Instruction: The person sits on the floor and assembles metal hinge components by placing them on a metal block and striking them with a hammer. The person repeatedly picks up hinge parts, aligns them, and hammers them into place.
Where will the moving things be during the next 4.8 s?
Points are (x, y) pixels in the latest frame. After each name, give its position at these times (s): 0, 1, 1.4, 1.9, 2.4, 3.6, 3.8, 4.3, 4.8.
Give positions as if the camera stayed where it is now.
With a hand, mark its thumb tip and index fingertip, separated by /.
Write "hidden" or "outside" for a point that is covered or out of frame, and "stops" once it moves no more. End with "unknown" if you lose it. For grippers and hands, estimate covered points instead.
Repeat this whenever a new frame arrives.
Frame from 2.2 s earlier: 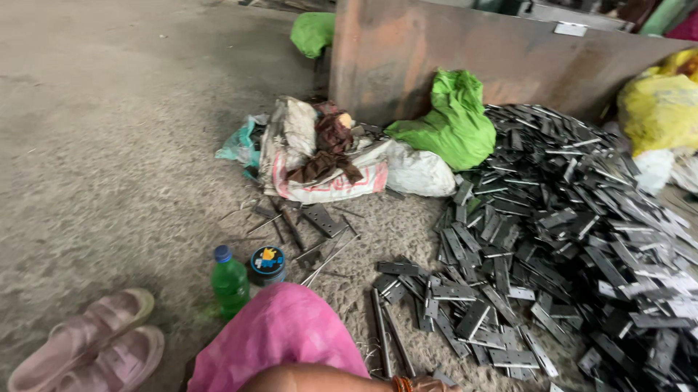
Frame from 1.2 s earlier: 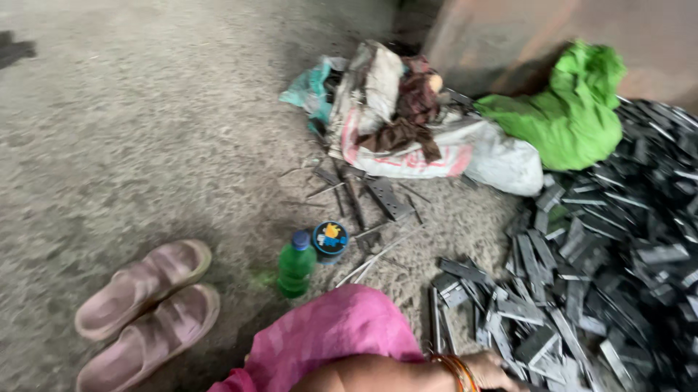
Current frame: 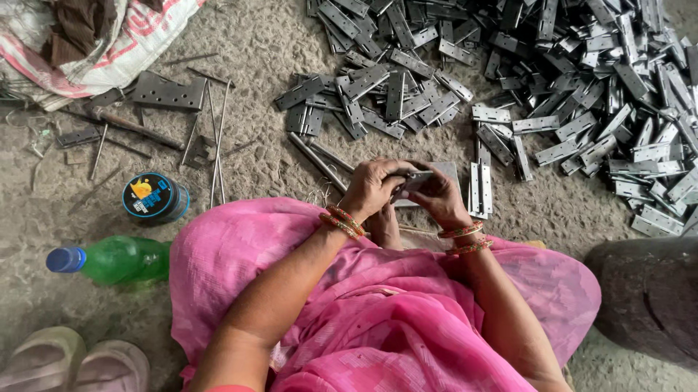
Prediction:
bolt-shaped steel hammer: (333, 156) (333, 156) (333, 156) (317, 167) (335, 43) (430, 184) (422, 147) (395, 166) (358, 172)
steel butt hinge: (412, 183) (442, 169) (439, 172) (438, 176) (437, 176) (434, 181) (435, 177) (435, 178) (469, 194)
left hand: (400, 176)/(407, 163) (363, 175)/(350, 180) (366, 167)/(349, 179) (334, 163)/(337, 178) (404, 126)/(409, 105) (413, 196)/(410, 188) (408, 177)/(404, 163) (382, 180)/(377, 175) (346, 191)/(339, 184)
right hand: (408, 194)/(413, 167) (445, 173)/(450, 162) (439, 177)/(440, 166) (433, 177)/(433, 168) (430, 179)/(432, 167) (432, 183)/(432, 177) (432, 180)/(432, 174) (431, 179)/(432, 167) (468, 179)/(472, 171)

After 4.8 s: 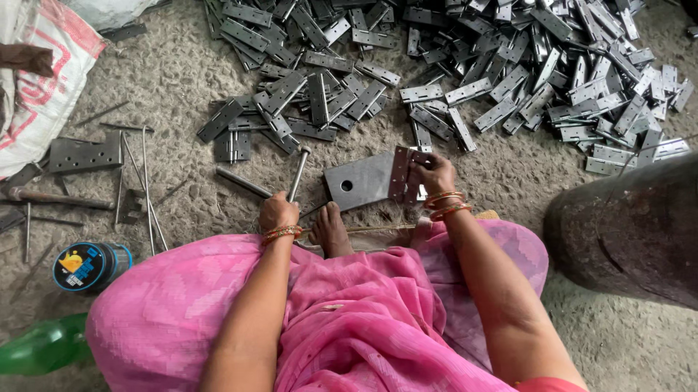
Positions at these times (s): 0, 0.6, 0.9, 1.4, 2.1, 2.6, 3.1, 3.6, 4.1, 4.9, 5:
steel butt hinge: (410, 175) (430, 178) stops
steel butt hinge: (432, 122) (432, 122) (432, 122) (438, 127) (434, 148) (382, 140) (361, 113) (354, 171) (390, 156) stops
left hand: (295, 201)/(287, 196) (305, 193)/(300, 185) (336, 173)/(336, 166) (431, 133)/(434, 131) (425, 144)/(429, 138) (377, 142)/(373, 133) (351, 130)/(347, 130) (348, 190)/(340, 181) (382, 168)/(376, 172) (362, 165)/(366, 168) (362, 167)/(367, 168)
right hand: (408, 160)/(411, 151) (436, 143)/(441, 141) (506, 112)/(485, 111) (548, 112)/(525, 103) (534, 108)/(511, 101) (511, 105)/(488, 101) (460, 113)/(446, 116) (409, 139)/(408, 139) (388, 153)/(386, 153) (395, 159)/(392, 152) (395, 160)/(392, 154)

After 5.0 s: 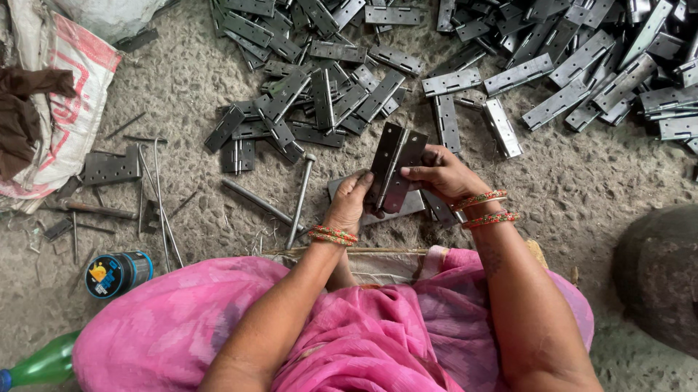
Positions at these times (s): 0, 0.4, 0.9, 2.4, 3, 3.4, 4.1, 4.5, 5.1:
bolt-shaped steel hammer: (300, 201) (300, 201) (300, 201) (300, 201) (300, 201) (300, 201) (299, 199) (292, 183) (335, 180)
steel butt hinge: (443, 207) (443, 207) (452, 182) (408, 209) (394, 185) (386, 187) (376, 190) stops
steel butt hinge: (434, 211) (434, 211) (439, 194) (399, 223) (386, 200) (380, 196) (370, 199) stops
steel butt hinge: (396, 167) (393, 178) (315, 213) (393, 193) (389, 179) (388, 183) (379, 185) stops
left hand: (370, 176)/(378, 176) (382, 190)/(381, 174) (313, 217)/(310, 207) (374, 175)/(372, 163) (372, 207)/(360, 178) (366, 195)/(364, 171) (299, 222)/(287, 212) (292, 192)/(291, 203) (318, 222)/(318, 209)
right hand: (404, 172)/(402, 163) (411, 170)/(412, 154) (434, 188)/(473, 170) (430, 174)/(407, 172) (384, 187)/(387, 178) (377, 198)/(383, 176) (363, 197)/(373, 179) stops

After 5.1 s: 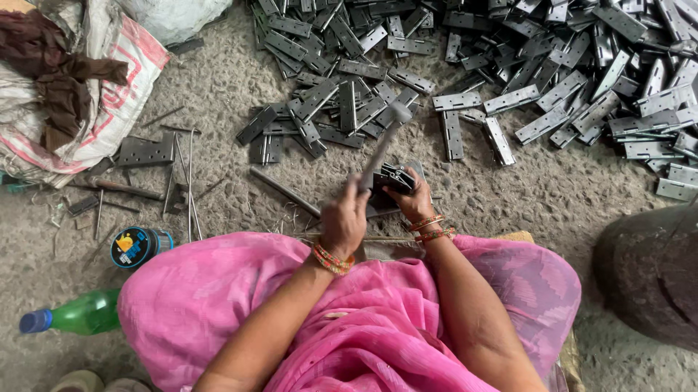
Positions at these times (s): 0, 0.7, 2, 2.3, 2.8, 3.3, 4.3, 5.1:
bolt-shaped steel hammer: (380, 152) (392, 177) (386, 167) (377, 152) (387, 192) (384, 165) (318, 178) (316, 192)
steel butt hinge: (394, 181) (400, 181) (403, 181) (398, 180) (404, 178) (403, 180) (400, 181) (412, 181)
steel butt hinge: (390, 184) (397, 185) (400, 184) (395, 183) (401, 182) (400, 184) (397, 185) (414, 185)
left hand: (360, 189)/(358, 181) (376, 187)/(371, 180) (370, 187)/(365, 181) (368, 181)/(366, 176) (377, 205)/(371, 205) (370, 187)/(367, 180) (323, 192)/(326, 195) (326, 205)/(315, 200)
right hand: (383, 189)/(392, 170) (384, 189)/(394, 171) (387, 187)/(396, 164) (387, 187)/(394, 169) (389, 188)/(392, 172) (390, 186)/(396, 168) (390, 189)/(398, 168) (404, 177)/(410, 170)

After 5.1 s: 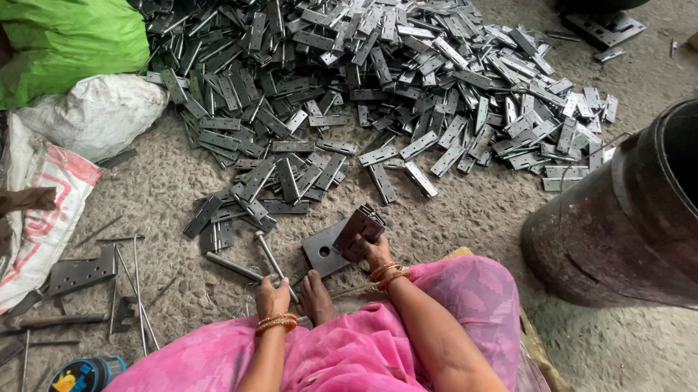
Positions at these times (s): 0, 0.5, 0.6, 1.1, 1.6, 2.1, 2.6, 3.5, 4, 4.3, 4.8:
steel butt hinge: (360, 231) (363, 241) (364, 235) (670, 173) hidden hidden hidden hidden hidden hidden hidden
steel butt hinge: (362, 234) (362, 244) (363, 239) (663, 183) hidden hidden hidden hidden hidden hidden hidden
steel butt hinge: (358, 229) (363, 237) (364, 232) (675, 170) hidden hidden hidden hidden hidden hidden hidden
steel butt hinge: (250, 204) (250, 204) (250, 204) (250, 204) hidden hidden hidden (248, 202) (260, 215) (290, 242) (307, 228)
left hand: (287, 275)/(275, 273) (284, 278)/(289, 276) (284, 280)/(288, 279) (289, 282)/(294, 284) (299, 281)/(305, 282) (308, 265)/(308, 269) (317, 268)/(319, 269) (272, 206)/(242, 203) (264, 230)/(255, 231) (279, 242)/(282, 243) (309, 245)/(297, 240)
right hand: (352, 229)/(355, 222) (360, 234)/(361, 233) (364, 230)/(364, 230) (686, 184)/(647, 175) (486, 241)/(489, 205) (307, 255)/(294, 265) (379, 261)/(365, 254) (365, 215)/(362, 214) (348, 228)/(347, 226) stops

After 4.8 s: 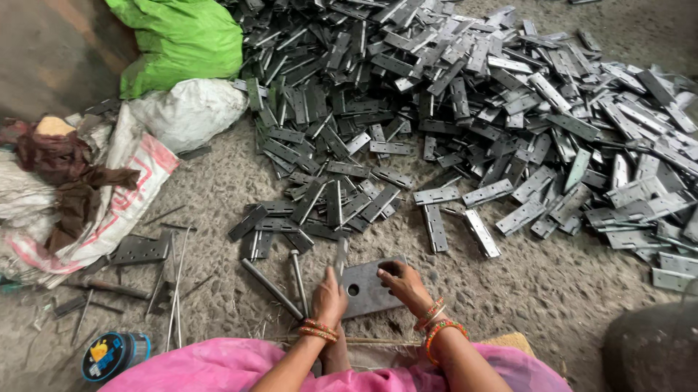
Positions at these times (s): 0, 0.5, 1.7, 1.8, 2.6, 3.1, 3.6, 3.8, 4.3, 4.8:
steel butt hinge: (340, 261) (377, 283) (385, 278) (384, 280) (374, 261) (401, 268) (391, 273) (391, 274) (383, 284) (389, 287)
left hand: (341, 278)/(329, 269) (372, 299)/(366, 291) (374, 292)/(367, 291) (373, 293)/(366, 293) (368, 269)/(376, 270) (394, 272)/(395, 282) (388, 278)/(392, 285) (386, 280)/(389, 286) (382, 303)/(372, 302) (280, 246)/(275, 240)
right hand: (379, 271)/(380, 269) (375, 275)/(381, 282) (389, 278)/(383, 279) (389, 278)/(384, 281) (416, 255)/(417, 252) (449, 251)/(448, 249) (407, 266)/(406, 268) (401, 270)/(398, 268) (397, 276)/(394, 270) (403, 275)/(401, 268)

